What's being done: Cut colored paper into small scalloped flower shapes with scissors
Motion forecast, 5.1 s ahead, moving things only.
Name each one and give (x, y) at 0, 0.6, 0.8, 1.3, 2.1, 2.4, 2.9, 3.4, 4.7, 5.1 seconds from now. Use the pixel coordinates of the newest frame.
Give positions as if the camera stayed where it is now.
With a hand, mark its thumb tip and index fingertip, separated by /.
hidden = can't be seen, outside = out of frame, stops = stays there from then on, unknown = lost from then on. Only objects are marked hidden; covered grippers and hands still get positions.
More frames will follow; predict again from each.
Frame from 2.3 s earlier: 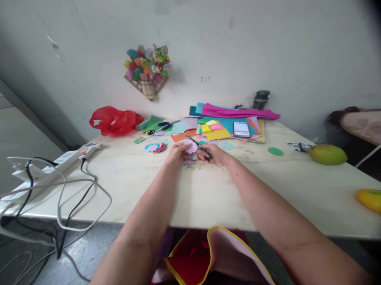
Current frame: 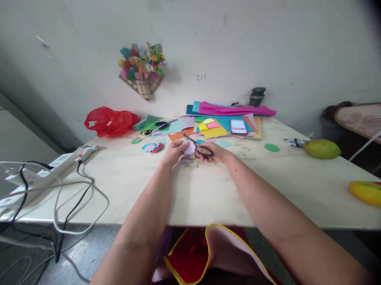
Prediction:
right hand: (195, 149)/(199, 154) (194, 149)/(198, 154) (194, 150)/(199, 154) (195, 149)/(198, 153) (195, 154)/(197, 153) (195, 149)/(196, 145) (196, 148)/(197, 140) (195, 148)/(197, 146) (192, 152)/(198, 154) (192, 152)/(198, 154)

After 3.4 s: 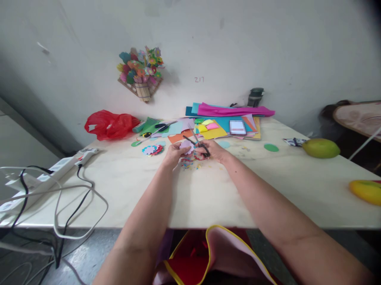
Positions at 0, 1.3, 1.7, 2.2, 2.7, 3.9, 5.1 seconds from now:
right hand: (195, 149)/(197, 148) (192, 154)/(198, 155) (192, 154)/(198, 156) (192, 154)/(197, 155) (192, 155)/(197, 155) (194, 152)/(197, 148) (191, 152)/(196, 148)

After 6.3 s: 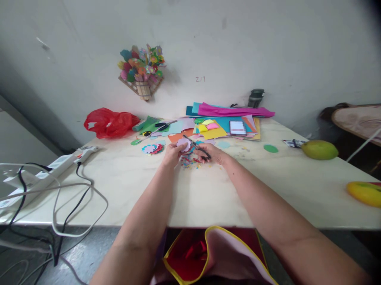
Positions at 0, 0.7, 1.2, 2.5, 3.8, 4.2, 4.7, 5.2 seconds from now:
left hand: (188, 144)/(186, 144) (188, 144)/(186, 143) (187, 144)/(185, 143) (186, 142)/(186, 145) (192, 150)/(191, 150) stops

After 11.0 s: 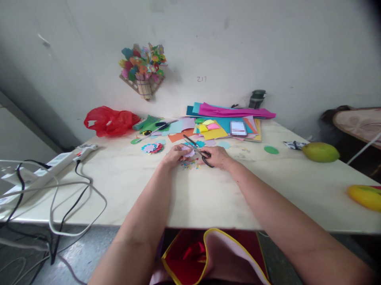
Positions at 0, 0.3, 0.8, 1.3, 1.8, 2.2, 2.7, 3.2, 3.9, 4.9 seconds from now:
black-handled scissors: (199, 150) (199, 150) (199, 150) (202, 147) (200, 151) (200, 151) (201, 146) (199, 144) (196, 143) (196, 146)
small lilac-topped paper stack: (188, 151) (188, 151) (187, 151) (188, 150) (187, 151) (188, 152) (190, 155) (190, 154) (184, 147) (182, 146)
left hand: (193, 151)/(190, 153) (192, 151)/(189, 153) (192, 150)/(191, 150) (192, 149)/(189, 151) (192, 150)/(189, 151) (193, 151)/(191, 151) (196, 155)/(192, 156) (196, 155)/(192, 155) (191, 149)/(189, 149) (189, 145)/(187, 146)
right hand: (199, 162)/(198, 153) (199, 161)/(198, 153) (199, 161)/(199, 153) (201, 156)/(203, 151) (200, 161)/(200, 152) (199, 161)/(199, 152) (196, 153)/(198, 145) (194, 151)/(195, 144) (190, 145)/(192, 141) (194, 155)/(195, 148)

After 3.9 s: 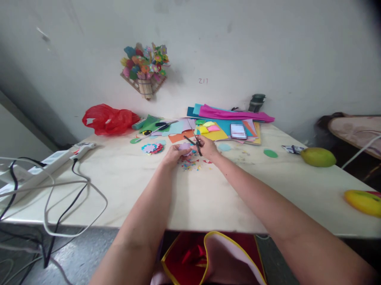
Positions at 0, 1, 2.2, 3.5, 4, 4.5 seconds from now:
right hand: (191, 147)/(193, 142) (194, 156)/(196, 149) stops

